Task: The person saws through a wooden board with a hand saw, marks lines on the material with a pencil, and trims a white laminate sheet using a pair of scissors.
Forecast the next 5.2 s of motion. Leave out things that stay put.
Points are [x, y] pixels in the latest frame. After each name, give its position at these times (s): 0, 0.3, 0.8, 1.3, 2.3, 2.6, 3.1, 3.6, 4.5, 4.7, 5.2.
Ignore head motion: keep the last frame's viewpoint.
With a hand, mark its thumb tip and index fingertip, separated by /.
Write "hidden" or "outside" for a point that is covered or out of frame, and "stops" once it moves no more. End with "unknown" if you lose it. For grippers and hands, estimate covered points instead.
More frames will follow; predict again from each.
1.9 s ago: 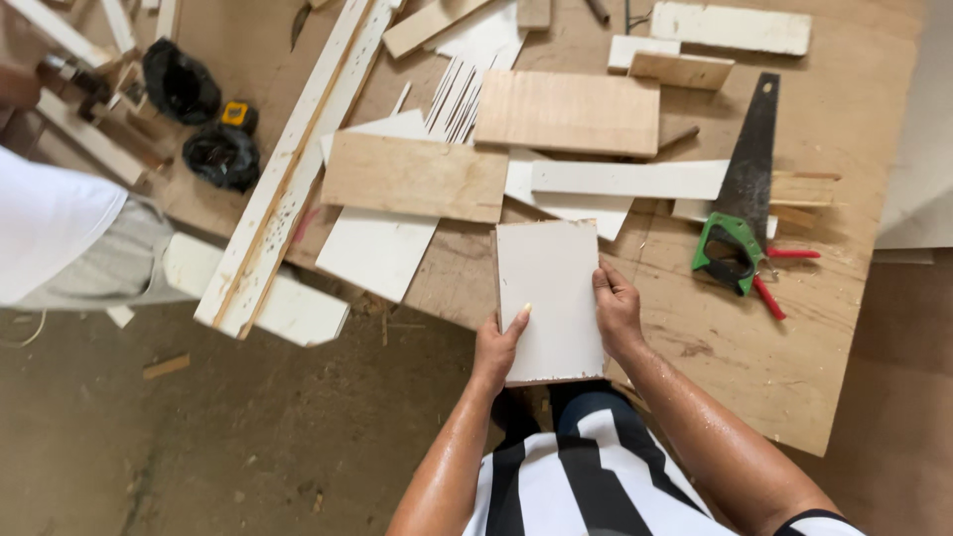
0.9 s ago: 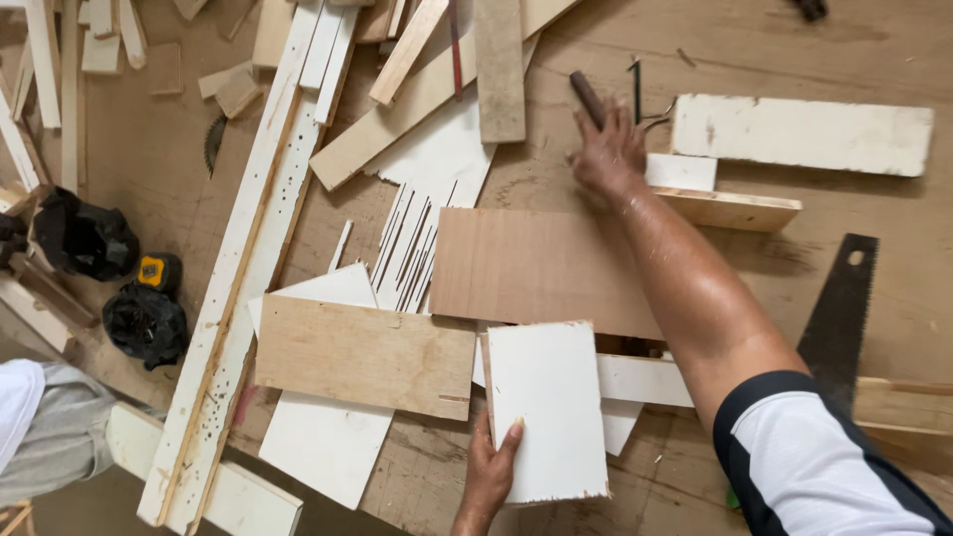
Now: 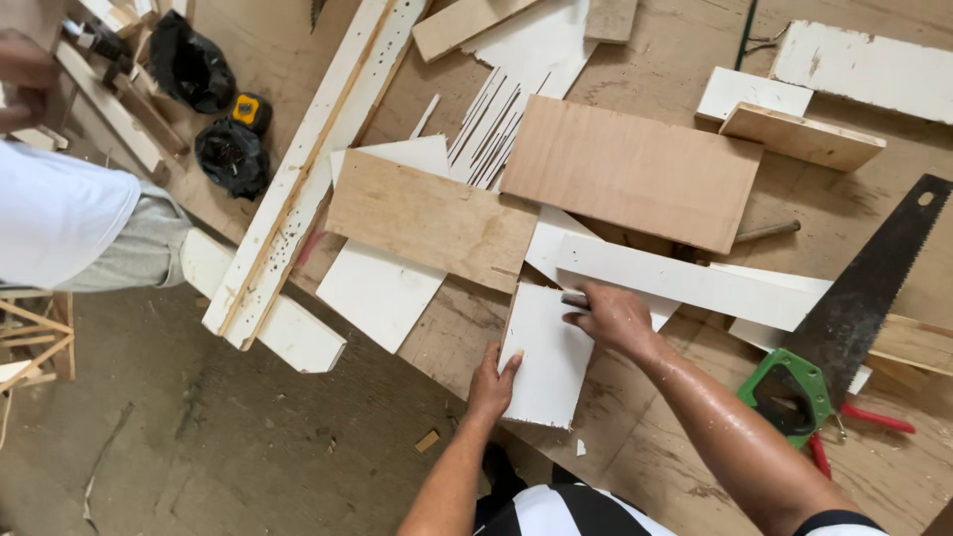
white rectangular laminate sheet: [546, 357] [547, 361] outside outside outside outside outside outside outside outside outside
small brown sandpaper roll: [578, 301] [569, 322] outside outside outside outside outside outside outside outside outside
small rectangular plywood board: [542, 357] [513, 392] outside stops
left hand: [521, 354]/[507, 345] [520, 366]/[491, 348] outside outside outside outside outside outside outside outside outside
right hand: [567, 313]/[579, 295] [572, 309]/[575, 308] outside/[490, 517] outside outside outside outside outside outside outside outside

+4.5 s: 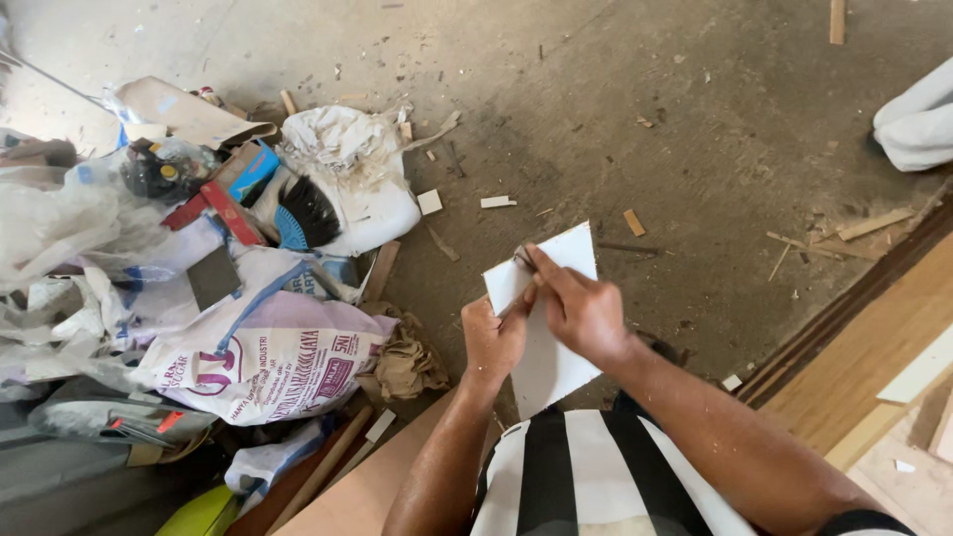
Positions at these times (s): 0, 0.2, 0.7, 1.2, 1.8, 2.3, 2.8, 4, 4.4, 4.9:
white rectangular laminate sheet: [545, 317] [539, 320] [532, 319] [524, 307] [524, 295] [525, 290] [515, 309] [519, 313] [524, 261] [579, 284]
small brown sandpaper roll: [527, 259] [521, 250] [524, 233] [548, 217] [526, 229] [496, 265] [538, 223] [575, 208] [594, 207] [603, 212]
left hand: [533, 290]/[533, 300] [520, 292]/[522, 294] [509, 285]/[509, 287] [513, 294]/[512, 292] [511, 290]/[511, 284] [517, 283]/[511, 286] [508, 286]/[507, 279] [493, 274]/[495, 276] [478, 241]/[475, 241] [525, 265]/[512, 248]
right hand: [557, 265]/[546, 250] [544, 266]/[538, 237] [554, 237]/[540, 218] [553, 235]/[541, 217] [546, 244]/[536, 219] [528, 267]/[507, 245] [549, 240]/[539, 216] [584, 221]/[570, 207] [598, 222]/[604, 235] [626, 214]/[629, 205]

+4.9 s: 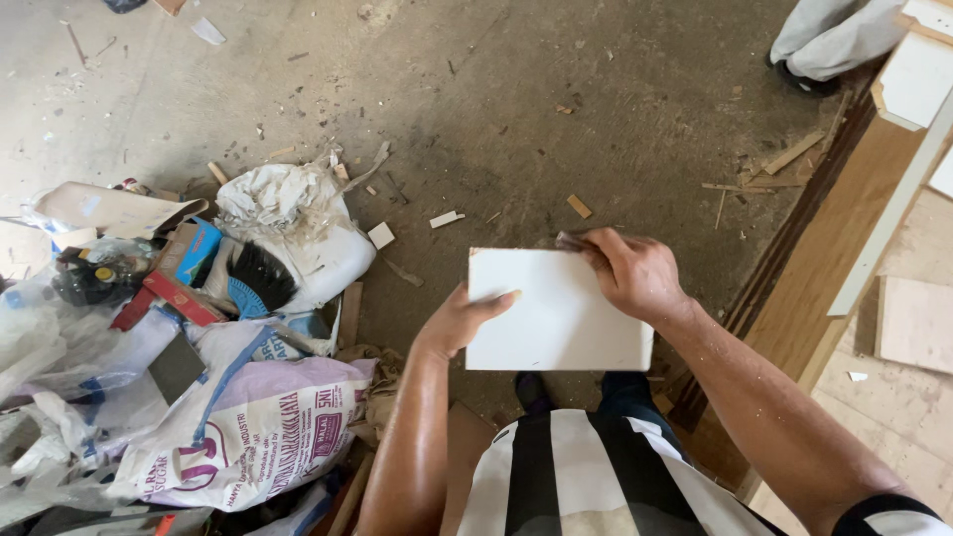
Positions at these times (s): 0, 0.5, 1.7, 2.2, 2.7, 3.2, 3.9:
white rectangular laminate sheet: [557, 310] [562, 262] [533, 257] [523, 260] [515, 261] [512, 252] [533, 298]
small brown sandpaper roll: [572, 241] [549, 205] [536, 211] [542, 189] [552, 174] [585, 169] [569, 177]
left hand: [505, 294]/[496, 282] [529, 277]/[535, 283] [517, 283]/[516, 285] [500, 290]/[507, 294] [483, 295]/[491, 297] [478, 296]/[483, 296] [513, 272]/[523, 274]
right hand: [592, 242]/[595, 234] [546, 231]/[539, 221] [541, 234]/[529, 223] [557, 208]/[543, 204] [565, 190]/[551, 177] [591, 178]/[592, 190] [570, 188]/[574, 186]

